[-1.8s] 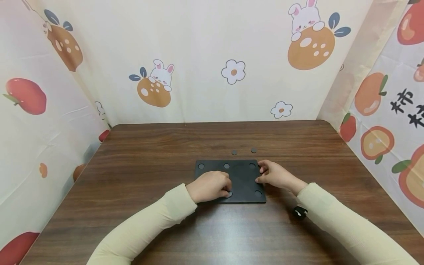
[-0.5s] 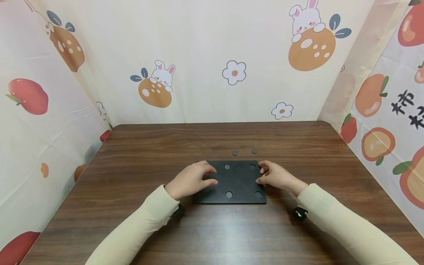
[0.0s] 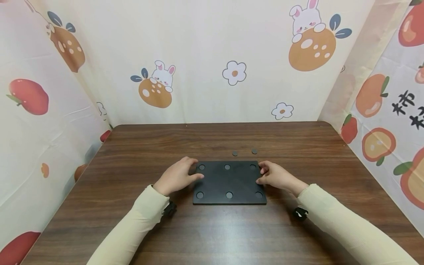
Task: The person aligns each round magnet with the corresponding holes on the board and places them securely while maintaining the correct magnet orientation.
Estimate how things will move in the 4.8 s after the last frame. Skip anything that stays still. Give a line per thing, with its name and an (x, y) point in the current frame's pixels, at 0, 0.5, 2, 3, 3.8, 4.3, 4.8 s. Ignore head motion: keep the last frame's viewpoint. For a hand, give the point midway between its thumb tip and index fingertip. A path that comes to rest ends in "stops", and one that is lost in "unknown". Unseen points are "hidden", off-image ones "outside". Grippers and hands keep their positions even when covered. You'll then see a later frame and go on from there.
right hand: (258, 174) (258, 173) (253, 152) (239, 149) (235, 153) stops

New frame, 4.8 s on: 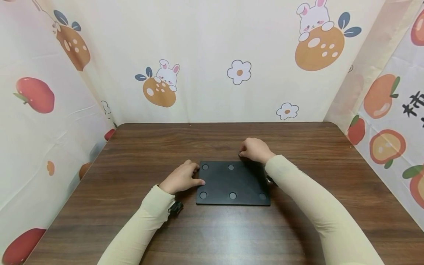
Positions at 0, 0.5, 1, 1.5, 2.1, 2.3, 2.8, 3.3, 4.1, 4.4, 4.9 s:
small round dark gray magnet: (240, 155) (244, 154) (249, 156) (255, 162) (256, 166) stops
right hand: (241, 154) (245, 154) (250, 157) (256, 164) (258, 168) (257, 168) (257, 168) (257, 168) (258, 159) (260, 154) (261, 149)

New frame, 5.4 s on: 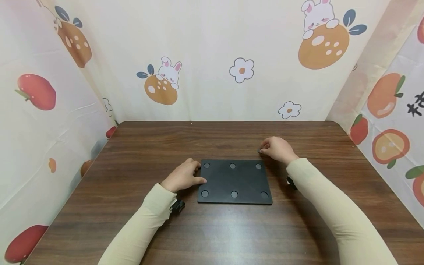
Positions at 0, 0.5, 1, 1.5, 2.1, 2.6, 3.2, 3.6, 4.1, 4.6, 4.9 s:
small round dark gray magnet: (260, 151) (260, 151) (260, 152) (260, 152) (260, 153) (260, 158) (260, 169) (261, 180) (264, 191) stops
right hand: (262, 149) (262, 151) (262, 151) (263, 152) (263, 154) (262, 160) (263, 171) (264, 183) (266, 194) (267, 197) (267, 198)

